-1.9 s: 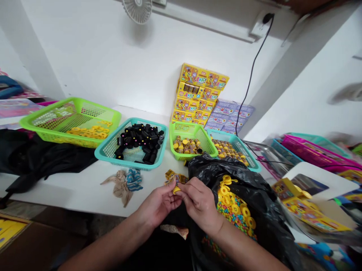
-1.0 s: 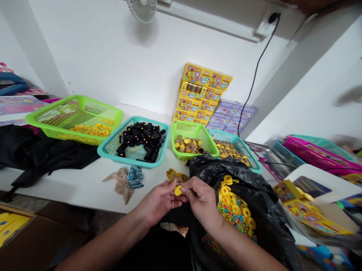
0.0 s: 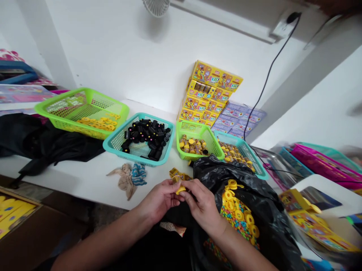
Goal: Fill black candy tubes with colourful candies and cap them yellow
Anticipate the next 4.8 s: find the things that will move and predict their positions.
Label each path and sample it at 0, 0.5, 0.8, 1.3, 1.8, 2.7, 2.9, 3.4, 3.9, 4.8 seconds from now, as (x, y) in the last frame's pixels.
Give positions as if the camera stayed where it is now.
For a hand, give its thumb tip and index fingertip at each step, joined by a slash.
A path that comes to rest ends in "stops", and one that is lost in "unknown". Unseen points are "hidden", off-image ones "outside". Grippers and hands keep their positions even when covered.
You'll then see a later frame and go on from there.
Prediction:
black tube with yellow cap: hidden hidden hidden hidden hidden hidden (189, 163) (189, 163) (188, 164) (207, 195)
left hand: (182, 182)/(181, 183) (179, 180)/(179, 186) (180, 181)/(182, 188) (178, 180)/(180, 189) (177, 176)/(180, 185) (159, 182)/(153, 181) (140, 181)/(139, 177) (182, 176)/(179, 177) (185, 174)/(182, 174) (203, 180)/(199, 185)
right hand: (184, 192)/(179, 184) (185, 190)/(181, 193) (184, 194)/(177, 192) (185, 194)/(179, 195) (180, 191)/(181, 179) (199, 173)/(198, 172) (190, 172)/(186, 175) (197, 161)/(197, 163) (187, 170)/(188, 166) (196, 204)/(202, 197)

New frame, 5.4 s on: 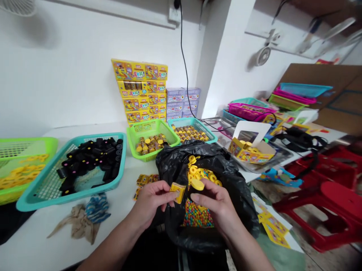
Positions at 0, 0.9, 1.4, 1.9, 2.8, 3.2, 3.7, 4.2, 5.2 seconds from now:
black tube with yellow cap: (196, 188) (189, 201) (192, 206) (191, 203) (186, 201) (183, 202) (188, 189) (185, 195) (175, 193)
yellow printed label sleeve: (178, 193) (176, 196) (175, 200) (177, 202) (173, 195) (174, 193) (177, 199) (176, 202) (169, 207)
left hand: (179, 193)/(172, 198) (177, 196)/(172, 203) (171, 200)/(175, 198) (166, 203)/(178, 199) (174, 190)/(175, 194) (175, 193)/(173, 202) (180, 202)/(173, 204) (179, 205)/(174, 207) (172, 194)/(170, 200)
right hand: (191, 196)/(193, 191) (185, 206)/(181, 183) (192, 205)/(180, 189) (187, 203)/(184, 198) (184, 200)/(180, 196) (180, 208)/(177, 202) (186, 194)/(185, 182) (183, 192)/(183, 184) (170, 194)/(177, 185)

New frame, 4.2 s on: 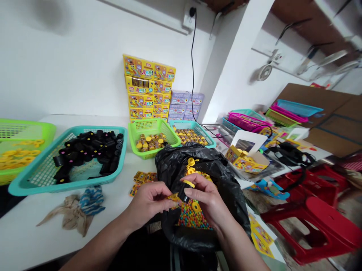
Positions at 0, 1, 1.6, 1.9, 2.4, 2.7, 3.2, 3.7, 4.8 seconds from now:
black tube with yellow cap: (186, 191) (177, 188) (172, 189) (176, 193) (175, 191) (171, 195) (172, 191) (169, 190) (169, 188)
yellow printed label sleeve: (175, 198) (167, 203) (164, 203) (166, 204) (167, 202) (164, 202) (164, 196) (164, 183) (168, 183)
left hand: (178, 201)/(172, 203) (172, 190)/(168, 196) (167, 185)/(168, 194) (172, 192)/(169, 195) (170, 190)/(167, 195) (170, 188)/(169, 194) (167, 187)/(168, 191) (166, 181)/(164, 180) (166, 178)/(170, 177)
right hand: (184, 189)/(183, 181) (172, 190)/(177, 182) (167, 191)/(173, 186) (174, 189)/(176, 188) (178, 193)/(174, 181) (172, 197)/(169, 189) (170, 197)/(171, 186) (166, 198)/(165, 181) (170, 195)/(166, 182)

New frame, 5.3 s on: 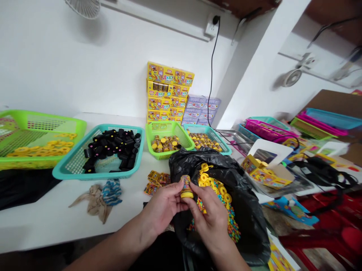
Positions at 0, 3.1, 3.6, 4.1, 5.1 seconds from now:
left hand: (184, 181)/(189, 184) (140, 154)/(132, 158) (125, 147)/(121, 145) (132, 161)/(123, 161) (212, 204)/(207, 189)

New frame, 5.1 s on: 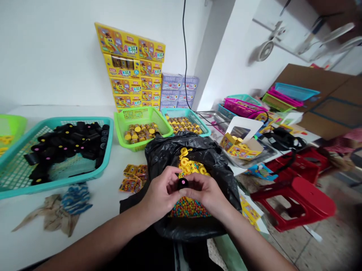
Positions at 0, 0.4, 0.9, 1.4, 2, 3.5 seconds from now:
black tube with pink dot: (183, 184) (187, 182) (190, 181) (177, 186) (178, 186) (184, 195)
yellow plastic cap: hidden hidden hidden hidden (185, 180) (185, 190)
left hand: (188, 190)/(184, 176) (174, 180)/(174, 180) (176, 188)/(178, 180) (181, 192)/(185, 182) (185, 193)/(183, 188) (186, 183)/(179, 193)
right hand: (180, 191)/(181, 183) (194, 183)/(192, 182) (187, 185)/(187, 180) (193, 199)/(193, 196) (186, 187)/(180, 183) (183, 180)/(186, 186)

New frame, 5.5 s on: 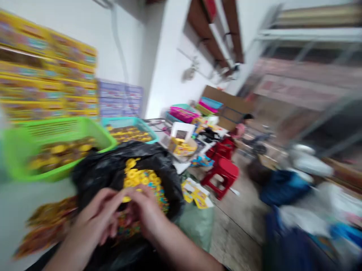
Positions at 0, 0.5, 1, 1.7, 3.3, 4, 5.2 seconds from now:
black tube with pink dot: hidden hidden hidden (110, 218) (0, 268) stops
yellow plastic cap: (128, 197) (132, 197) (136, 196) (113, 209) outside stops
black tube with yellow dot: hidden hidden hidden hidden hidden (138, 192) (88, 205)

